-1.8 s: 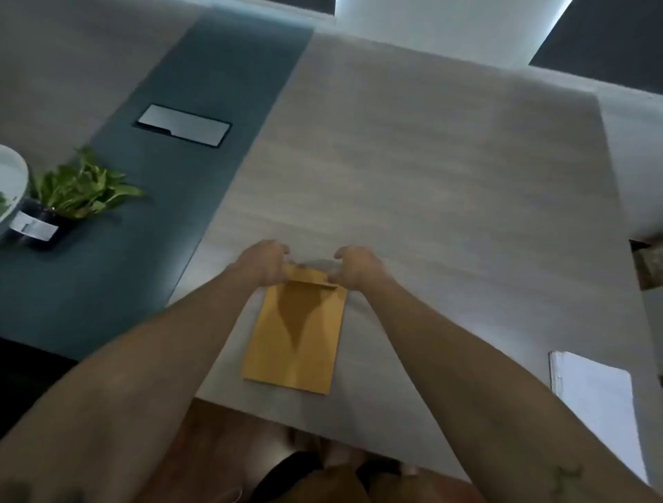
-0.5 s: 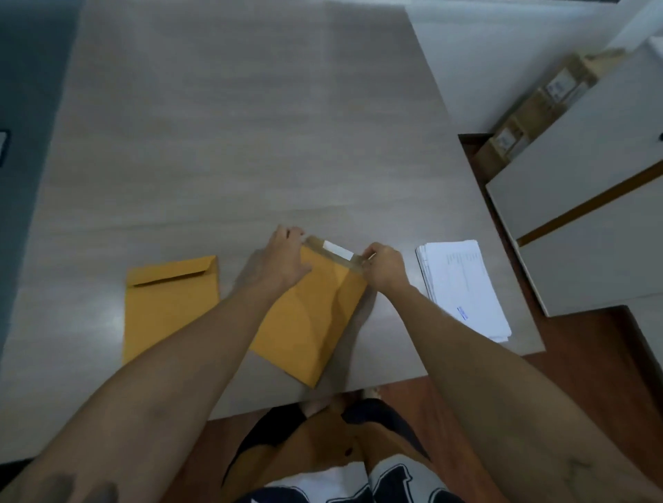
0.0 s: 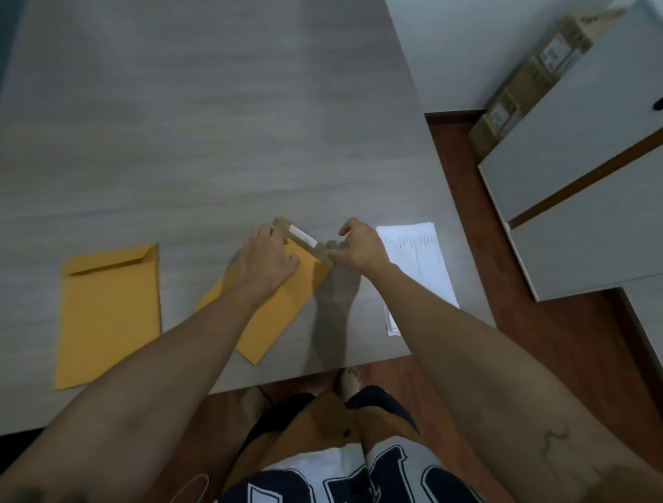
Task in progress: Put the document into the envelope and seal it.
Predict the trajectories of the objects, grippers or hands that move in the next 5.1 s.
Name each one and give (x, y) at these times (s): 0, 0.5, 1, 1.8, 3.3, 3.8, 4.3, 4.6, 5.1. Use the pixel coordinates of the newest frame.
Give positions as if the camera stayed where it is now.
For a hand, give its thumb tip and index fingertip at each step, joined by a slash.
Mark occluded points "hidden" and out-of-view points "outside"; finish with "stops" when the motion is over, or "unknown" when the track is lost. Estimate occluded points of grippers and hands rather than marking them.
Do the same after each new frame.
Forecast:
white stamped document: (416, 272) (413, 277) (412, 276) (416, 276) (272, 278) (278, 272) (358, 227) (358, 222) (348, 231)
left hand: (293, 255)/(284, 245) (397, 272)/(380, 257) (398, 268)/(380, 261) (406, 262)/(397, 255) (240, 295)/(227, 279) (235, 279)/(232, 264) (290, 289)/(282, 248) (297, 294)/(289, 239) (295, 293)/(281, 241)
right hand: (328, 250)/(342, 235) (419, 259)/(451, 253) (415, 279)/(449, 264) (418, 277)/(449, 260) (291, 279)/(298, 264) (297, 275)/(306, 262) (378, 223)/(386, 215) (378, 214)/(385, 212) (367, 220)/(372, 215)

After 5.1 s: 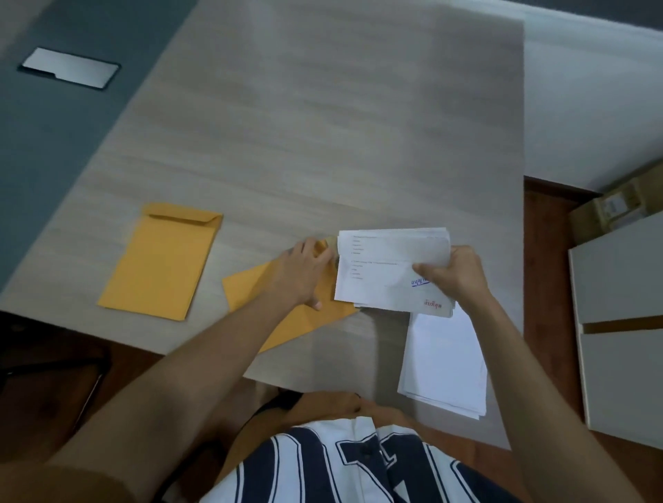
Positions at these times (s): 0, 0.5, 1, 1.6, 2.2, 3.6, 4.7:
white stamped document: (395, 270) (389, 250) (389, 267) (374, 273) (362, 271) hidden hidden
left hand: (321, 308)/(327, 254) (321, 309)/(324, 254) (320, 309)/(328, 255) (335, 328)/(332, 244) (338, 328)/(334, 244) (343, 306)/(330, 262) (344, 307)/(330, 258)
right hand: (418, 266)/(425, 264) (412, 241)/(424, 249) (407, 263)/(412, 261) (401, 259)/(404, 256) (375, 264)/(371, 262) (360, 279)/(362, 272) (350, 278)/(358, 272)

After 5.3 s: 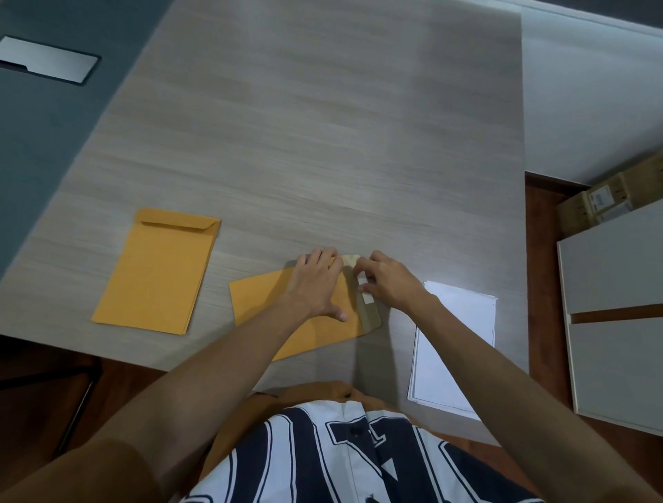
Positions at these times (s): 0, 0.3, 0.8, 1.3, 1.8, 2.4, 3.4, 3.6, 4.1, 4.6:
yellow envelope: (302, 307) (304, 306) (303, 307) (304, 307) (303, 306) (304, 306) (319, 311) (319, 319) (320, 329) (319, 330)
white adhesive backing strip: (366, 287) (365, 285) (364, 285) (365, 285) (365, 285) (364, 285) (418, 213) stops
left hand: (349, 315)/(337, 263) (349, 316)/(336, 262) (350, 316)/(336, 261) (349, 315)/(335, 262) (350, 316)/(335, 260) (350, 315)/(335, 262) (324, 280)/(308, 263) (321, 286)/(304, 267) (316, 303)/(315, 253) (315, 310)/(307, 265)
right hand: (359, 285)/(356, 271) (354, 289)/(357, 272) (354, 282)/(355, 267) (355, 283)/(355, 270) (352, 284)/(356, 270) (359, 278)/(355, 266) (402, 232)/(415, 220) (351, 272)/(364, 238) (359, 293)/(341, 274) (326, 302)/(322, 271)

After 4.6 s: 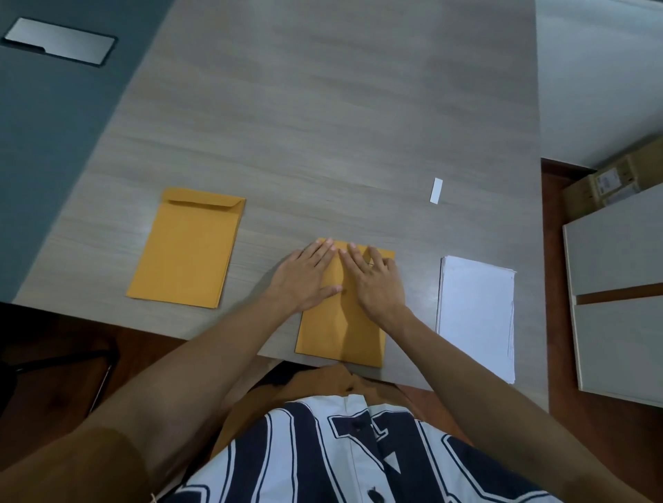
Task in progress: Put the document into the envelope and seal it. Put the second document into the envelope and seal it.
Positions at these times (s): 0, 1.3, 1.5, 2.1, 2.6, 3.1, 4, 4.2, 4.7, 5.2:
yellow envelope: (345, 303) (346, 300) (347, 301) (350, 278) (385, 215) (396, 179) stops
yellow envelope: (189, 247) (189, 247) (189, 247) (189, 247) (189, 247) (189, 247) (196, 246) (196, 247) (200, 248) (205, 240)
left hand: (341, 283)/(331, 242) (347, 279)/(337, 245) (334, 279)/(324, 244) (351, 266)/(326, 224) (373, 256)/(358, 198) (384, 219)/(367, 164) (198, 249)/(163, 239) (179, 256)/(146, 248) (163, 248)/(144, 249) (156, 223)/(148, 220)
right hand: (352, 277)/(346, 247) (402, 289)/(394, 256) (402, 289)/(393, 257) (364, 289)/(375, 258) (400, 222)/(409, 199) (412, 192)/(417, 167) (232, 239)/(245, 234) (216, 245)/(229, 248) (224, 243)/(226, 254) (230, 234)/(240, 234)

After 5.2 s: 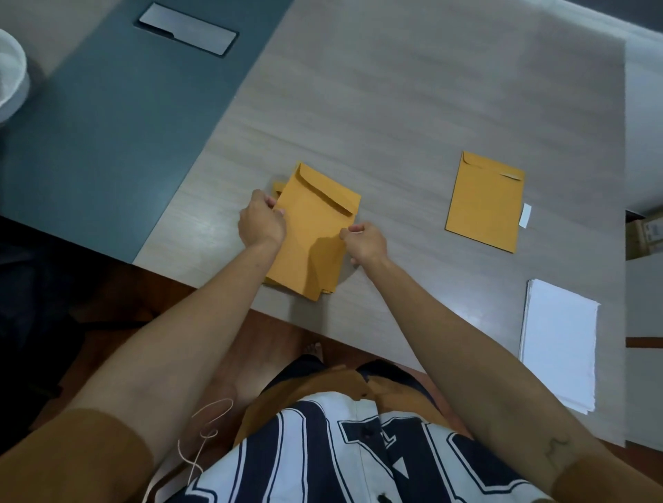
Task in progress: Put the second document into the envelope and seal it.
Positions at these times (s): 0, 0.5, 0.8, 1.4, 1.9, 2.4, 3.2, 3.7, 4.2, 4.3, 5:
yellow envelope: (308, 230) (324, 225) (379, 253) (415, 291) (428, 290) stops
left hand: (278, 208)/(271, 205) (299, 189)/(295, 187) (369, 214)/(367, 211) (413, 256)/(416, 249) (447, 273)/(455, 255) (543, 324)/(519, 317) (548, 325)/(526, 311) (545, 322)/(522, 312) (555, 325)/(554, 323) (555, 323)/(553, 318) (543, 317)/(556, 280)
right hand: (342, 229)/(348, 229) (372, 212)/(392, 212) (425, 244)/(452, 236) (488, 306)/(485, 302) (491, 307)/(495, 306) (577, 333)/(599, 345) (572, 347)/(603, 351) stops

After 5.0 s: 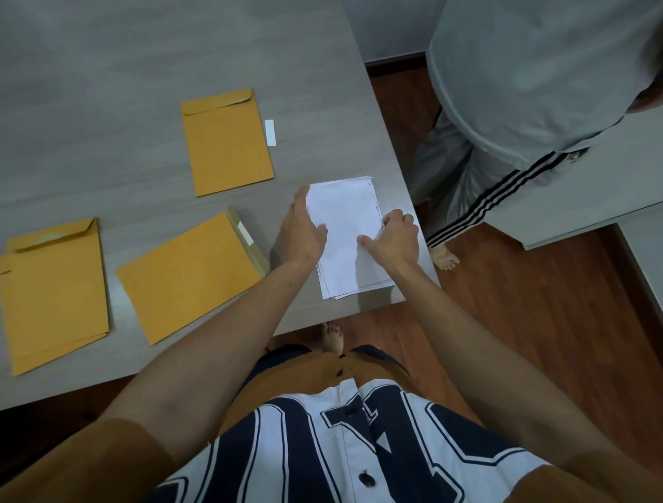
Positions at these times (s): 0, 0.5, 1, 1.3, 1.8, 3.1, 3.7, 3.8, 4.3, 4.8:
plain white document sheets: (349, 235) (348, 235) (350, 234) (347, 231) (274, 167) (185, 236) (286, 219) (285, 221) (282, 237) (269, 246)
left hand: (319, 224)/(302, 185) (319, 217)/(305, 191) (318, 221)/(312, 207) (329, 215)/(309, 198) (243, 175)/(227, 159) (141, 258)/(132, 242) (246, 246)/(198, 229) (248, 250)/(200, 232) (247, 256)/(200, 234) (247, 284)/(207, 227)
right hand: (360, 234)/(387, 218) (360, 235)/(388, 218) (361, 234)/(388, 219) (360, 234)/(388, 218) (316, 177)/(332, 171) (206, 239)/(223, 224) (301, 216)/(311, 205) (301, 217)/(310, 208) (297, 233)/(302, 219) (278, 238)/(286, 230)

